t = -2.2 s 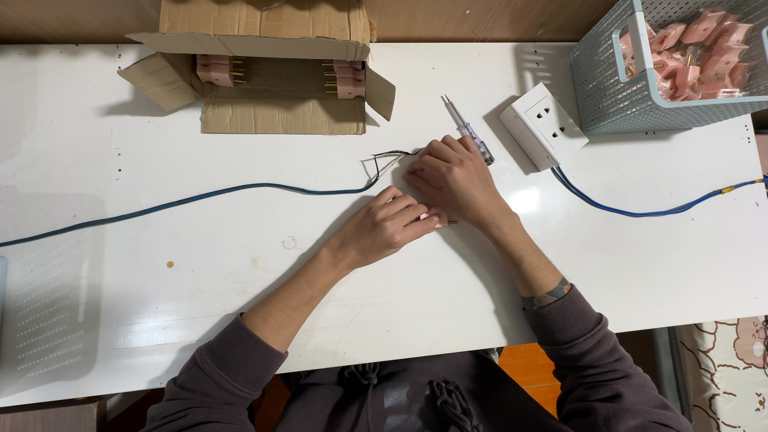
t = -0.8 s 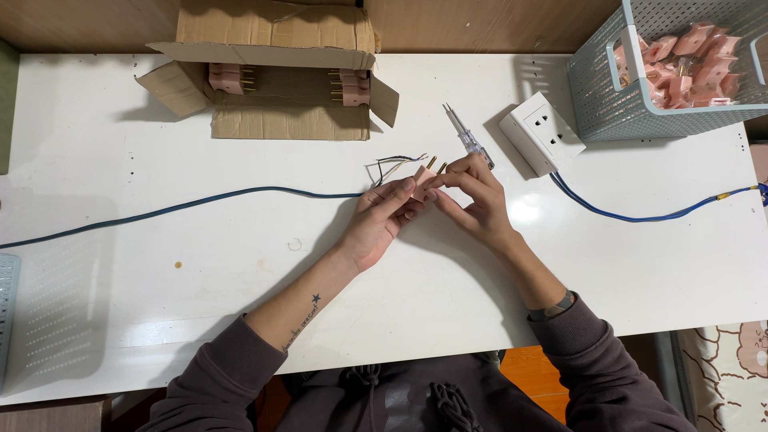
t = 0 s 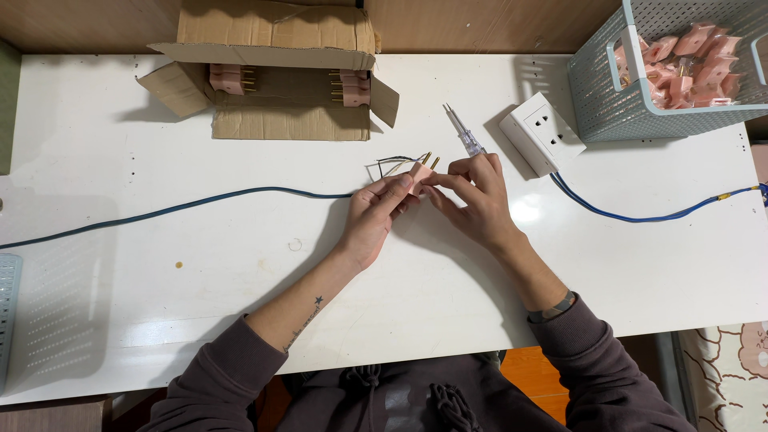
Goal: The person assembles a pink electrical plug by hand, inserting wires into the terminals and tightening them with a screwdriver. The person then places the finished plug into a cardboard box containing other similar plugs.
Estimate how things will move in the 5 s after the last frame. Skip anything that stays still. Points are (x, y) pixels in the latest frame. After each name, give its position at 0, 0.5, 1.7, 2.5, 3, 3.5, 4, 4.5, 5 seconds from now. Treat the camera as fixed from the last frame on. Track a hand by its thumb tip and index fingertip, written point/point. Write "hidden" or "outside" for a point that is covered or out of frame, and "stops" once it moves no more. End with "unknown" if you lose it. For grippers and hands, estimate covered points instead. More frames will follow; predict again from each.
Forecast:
pink two-pin electrical plug: (419, 176) (419, 176) (386, 157) (387, 157) (379, 157) stops
clear-handled tester screwdriver: (468, 139) (468, 139) (450, 169) (438, 178) (432, 175) stops
left hand: (409, 180)/(416, 181) (408, 178)/(415, 176) (386, 168)/(384, 158) (388, 169)/(384, 158) (385, 173)/(375, 160) (381, 171)/(369, 159) stops
right hand: (426, 183)/(429, 178) (426, 180)/(430, 177) (455, 176)/(459, 165) (454, 177)/(445, 178) (445, 177)/(438, 174) (439, 182)/(446, 177) (425, 188)/(437, 177) stops

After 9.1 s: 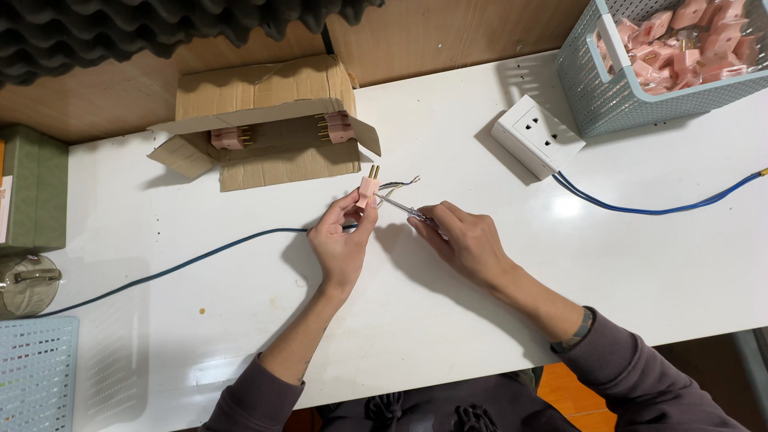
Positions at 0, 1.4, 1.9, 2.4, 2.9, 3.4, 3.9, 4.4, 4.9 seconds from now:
right hand: (418, 223)/(421, 216) (426, 215)/(419, 200) (434, 213)/(416, 200) (429, 219)/(416, 204) (427, 219)/(416, 205) (428, 223)/(432, 211) (426, 223)/(430, 213) (424, 223)/(432, 210) (426, 216)/(426, 209)

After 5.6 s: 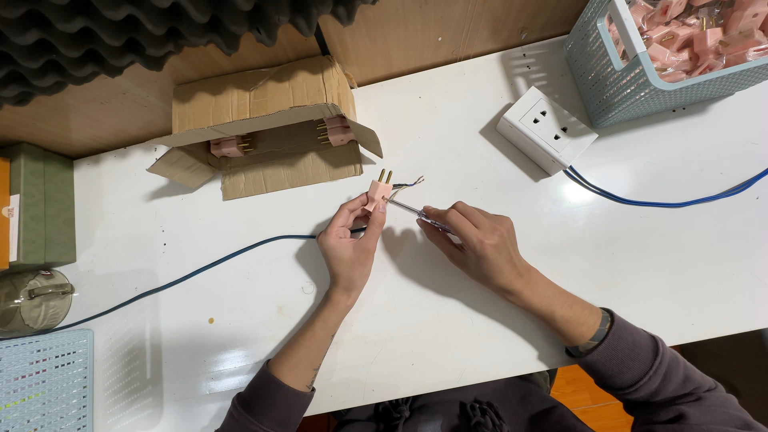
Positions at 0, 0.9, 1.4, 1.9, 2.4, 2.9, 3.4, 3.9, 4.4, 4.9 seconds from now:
pink two-pin electrical plug: (379, 194) (381, 196) (384, 198) (382, 195) (352, 180) (391, 194) (423, 208) (423, 215) (421, 209) (426, 207)
clear-handled tester screwdriver: (426, 216) (430, 216) (431, 216) (440, 214) (478, 147) (459, 162) stops
left hand: (382, 207)/(373, 197) (383, 210)/(373, 200) (384, 211)/(374, 200) (384, 209)/(372, 196) (348, 195)/(347, 181) (392, 210)/(382, 192) (411, 227)/(407, 202) (410, 234)/(414, 202) (416, 227)/(411, 195) (422, 226)/(421, 201)
right hand: (431, 223)/(431, 217) (429, 228)/(434, 223) (426, 215)/(429, 230) (432, 215)/(433, 230) (475, 162)/(471, 145) (452, 182)/(452, 151) (427, 216)/(428, 180) (423, 226)/(421, 196) (427, 220)/(423, 201) (427, 216)/(426, 204)

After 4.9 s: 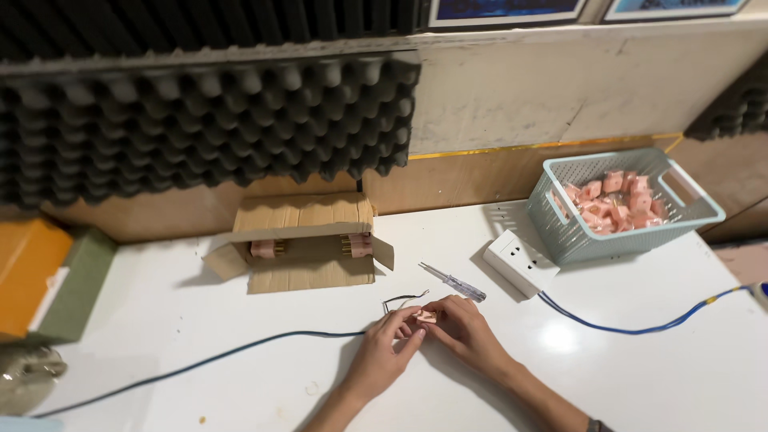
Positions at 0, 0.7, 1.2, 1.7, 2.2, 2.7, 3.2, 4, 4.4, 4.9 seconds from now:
left hand: (421, 333)/(421, 312) (428, 344)/(426, 313) (430, 346)/(429, 326) (418, 331)/(418, 326) (423, 335)/(418, 312) (416, 331)/(403, 296) (411, 327)/(400, 299) (423, 343)/(416, 311) (426, 345)/(418, 315) (411, 325)/(403, 298)
right hand: (425, 326)/(424, 315) (426, 334)/(421, 320) (422, 338)/(423, 334) (431, 332)/(426, 313) (431, 342)/(420, 324) (429, 345)/(424, 312) (430, 347)/(426, 311) (433, 340)/(436, 316) (433, 340)/(436, 317) (426, 344)/(426, 311)

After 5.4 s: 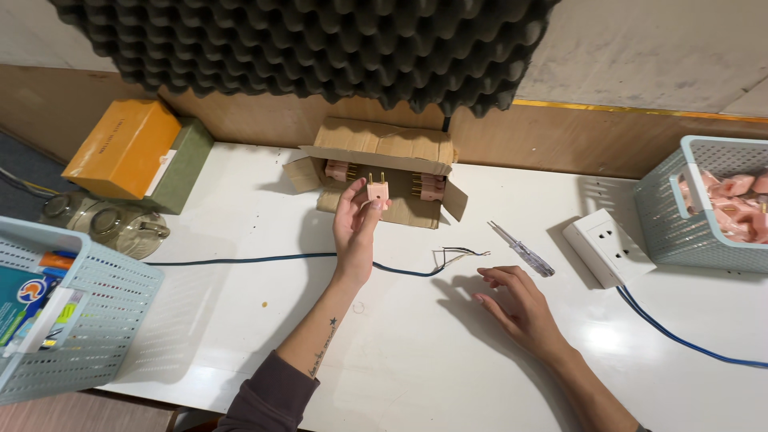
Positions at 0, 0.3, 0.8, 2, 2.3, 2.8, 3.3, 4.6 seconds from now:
pink two-pin electrical plug: (378, 194) (375, 193) (351, 184) (346, 192) (336, 190) stops
left hand: (376, 202)/(366, 182) (373, 200)/(369, 182) (348, 188)/(343, 173) (342, 196)/(340, 188) (329, 194)/(328, 184) (328, 192)/(330, 185) (331, 191)/(330, 187) (356, 198)/(342, 188)
right hand: (481, 299)/(480, 275) (481, 299)/(479, 275) (480, 299)/(477, 277) (478, 299)/(472, 283) (478, 299)/(471, 284) (478, 300)/(470, 285) (477, 299)/(469, 286) (474, 303)/(463, 288)

